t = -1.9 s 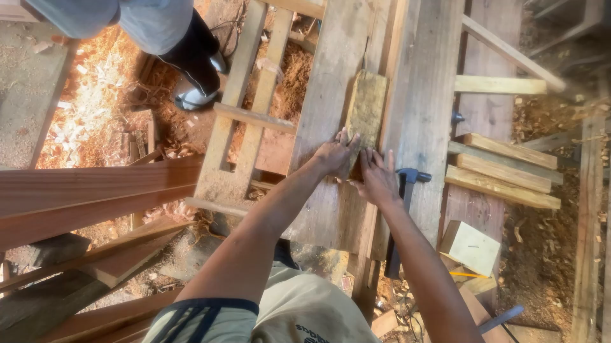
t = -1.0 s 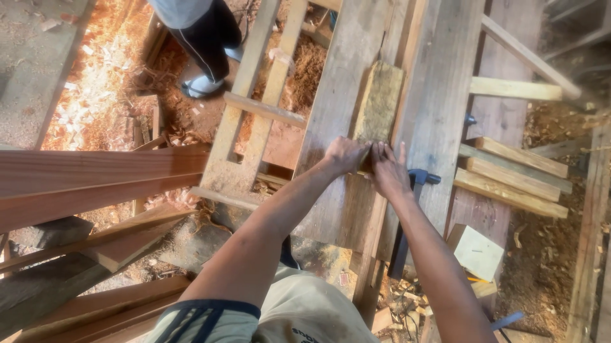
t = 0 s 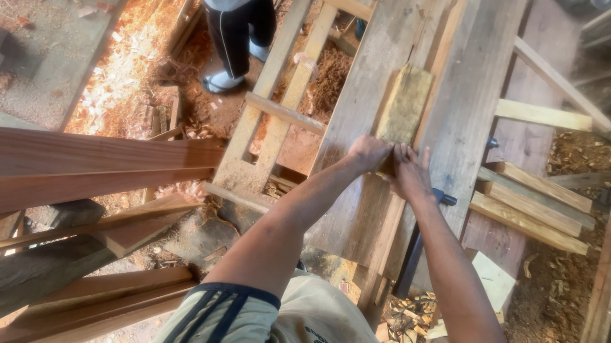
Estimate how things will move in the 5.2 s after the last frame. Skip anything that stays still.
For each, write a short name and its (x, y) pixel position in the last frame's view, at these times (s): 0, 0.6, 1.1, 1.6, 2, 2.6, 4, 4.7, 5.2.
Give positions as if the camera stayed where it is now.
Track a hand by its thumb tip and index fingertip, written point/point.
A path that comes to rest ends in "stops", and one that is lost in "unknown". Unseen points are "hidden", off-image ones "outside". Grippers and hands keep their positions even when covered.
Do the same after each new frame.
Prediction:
short yellowish wood block: (402, 114) (406, 110) (406, 104) (404, 107) (407, 104) (407, 97) (412, 86) (413, 83) (414, 80)
left hand: (373, 170)/(384, 152) (388, 154)/(386, 154) (394, 146)/(389, 150) (349, 149)/(350, 145) (319, 169)/(311, 173) (317, 167)/(315, 175) stops
right hand: (381, 178)/(396, 144) (384, 173)/(396, 139) (388, 167)/(394, 137) (398, 166)/(403, 135) (393, 161)/(405, 132) (395, 154)/(407, 125) (401, 142)/(412, 114) (401, 139)/(411, 110) (403, 136)/(412, 107)

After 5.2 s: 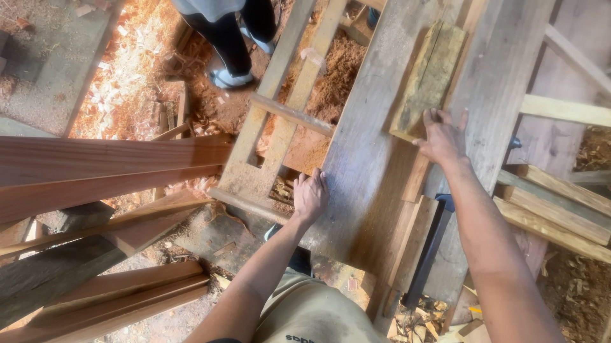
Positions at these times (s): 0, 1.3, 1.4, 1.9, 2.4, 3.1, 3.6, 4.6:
short yellowish wood block: (430, 82) (431, 74) (431, 73) (432, 69) (434, 64) (434, 58) (436, 56) (443, 46)
left hand: (324, 174)/(322, 181) (324, 173)/(322, 180) (324, 173)/(321, 180) (327, 148)/(321, 127) (345, 125)/(340, 105) stops
right hand: (415, 142)/(427, 111) (418, 135)/(430, 103) (418, 134)/(430, 102) (420, 129)/(431, 97) (421, 127)/(433, 94) (422, 120)/(433, 90) (423, 119)/(435, 88) (427, 111)/(437, 80)

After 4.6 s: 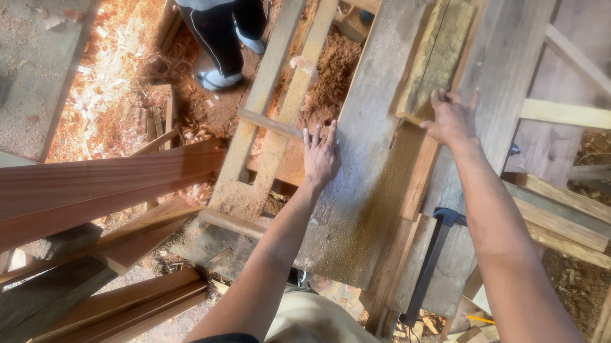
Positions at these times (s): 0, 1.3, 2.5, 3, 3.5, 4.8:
short yellowish wood block: (440, 57) outside outside outside outside (374, 187)
left hand: (338, 143)/(334, 121) (336, 139)/(333, 117) (337, 139)/(334, 119) (338, 142)/(333, 123) (341, 143)/(339, 122) (380, 165)/(353, 158)
right hand: (424, 126)/(434, 93) (452, 30)/outside outside unknown

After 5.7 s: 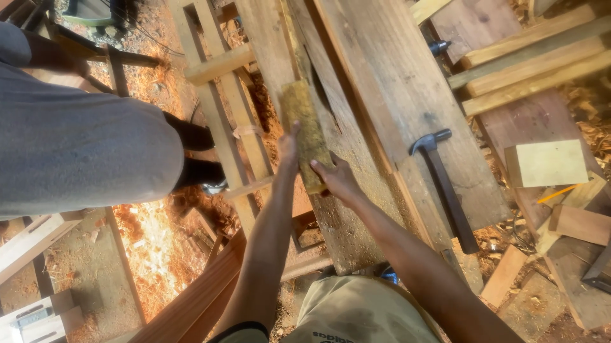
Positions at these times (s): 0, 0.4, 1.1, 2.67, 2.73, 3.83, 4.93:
short yellowish wood block: (306, 136) (312, 180) (340, 241) (350, 305) (351, 292) (343, 248) (341, 254)
metal try square: (599, 269) (599, 269) (599, 269) (599, 269) (599, 269) hidden (380, 280)
left hand: (300, 122)/(300, 132) (232, 101)/(241, 110) (285, 23)/(270, 13) (350, 310)/(368, 287) (357, 305)/(372, 285) (357, 265)/(327, 253) (321, 284)/(325, 272)
right hand: (308, 162)/(326, 153) (335, 210)/(342, 189) (383, 263)/(384, 240) outside outside outside (387, 286)/(406, 306)

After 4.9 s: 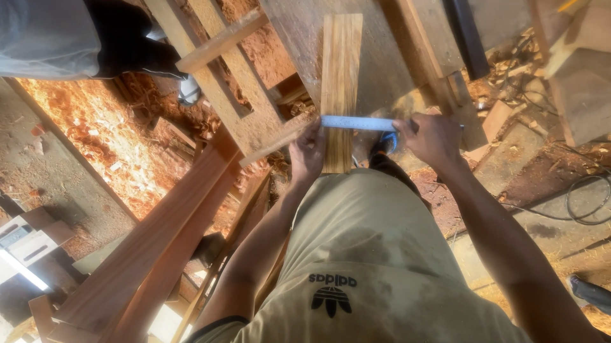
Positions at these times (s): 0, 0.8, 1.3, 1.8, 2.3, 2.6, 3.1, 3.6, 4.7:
short yellowish wood block: (340, 93) (341, 94) (341, 95) (341, 93) (332, 88) (379, 95) outside outside outside
metal try square: (384, 125) (381, 125) (382, 127) (383, 126) outside outside outside outside outside
left hand: (321, 132)/(323, 120) (318, 144)/(321, 123) (316, 144)/(323, 122) (324, 140)/(320, 124) (351, 126)/(324, 114) (405, 131)/(372, 133) outside outside outside
right hand: (395, 121)/(416, 140) (397, 121)/(416, 141) (397, 117)/(416, 141) (403, 121)/(418, 139) outside/(607, 137) (594, 148)/(601, 141) (610, 131)/outside outside/(604, 132) outside

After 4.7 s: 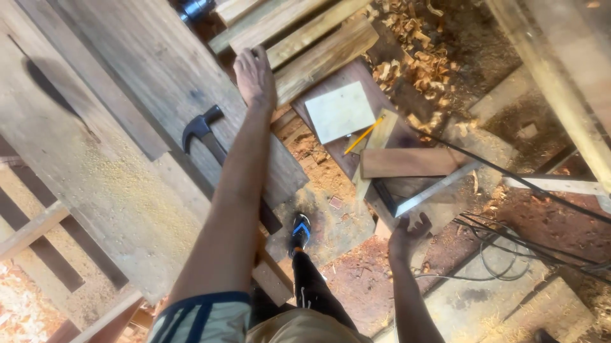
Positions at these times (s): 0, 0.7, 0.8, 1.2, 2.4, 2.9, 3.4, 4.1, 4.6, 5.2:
long yellowish wood plank: (313, 31) (197, 226) (132, 265) (105, 337) (135, 271) (120, 294) (136, 255) (116, 247) (109, 222) (101, 207)
left hand: (256, 78)/(253, 50) (223, 314)/(223, 286) outside (108, 328)/(132, 300) (164, 315)/(168, 303) (164, 291)/(176, 275) (176, 258)/(142, 244) (165, 234)/(132, 219) (155, 212)/(121, 200) (148, 198)/(114, 186)
right hand: (406, 217)/(421, 214) (242, 208)/(245, 180) (212, 306)/(226, 253) outside/(182, 332) (212, 321)/(227, 310) outside/(213, 342) (217, 301)/(224, 296) (199, 325)/(182, 299) (201, 283)/(168, 261) (192, 269)/(158, 244)

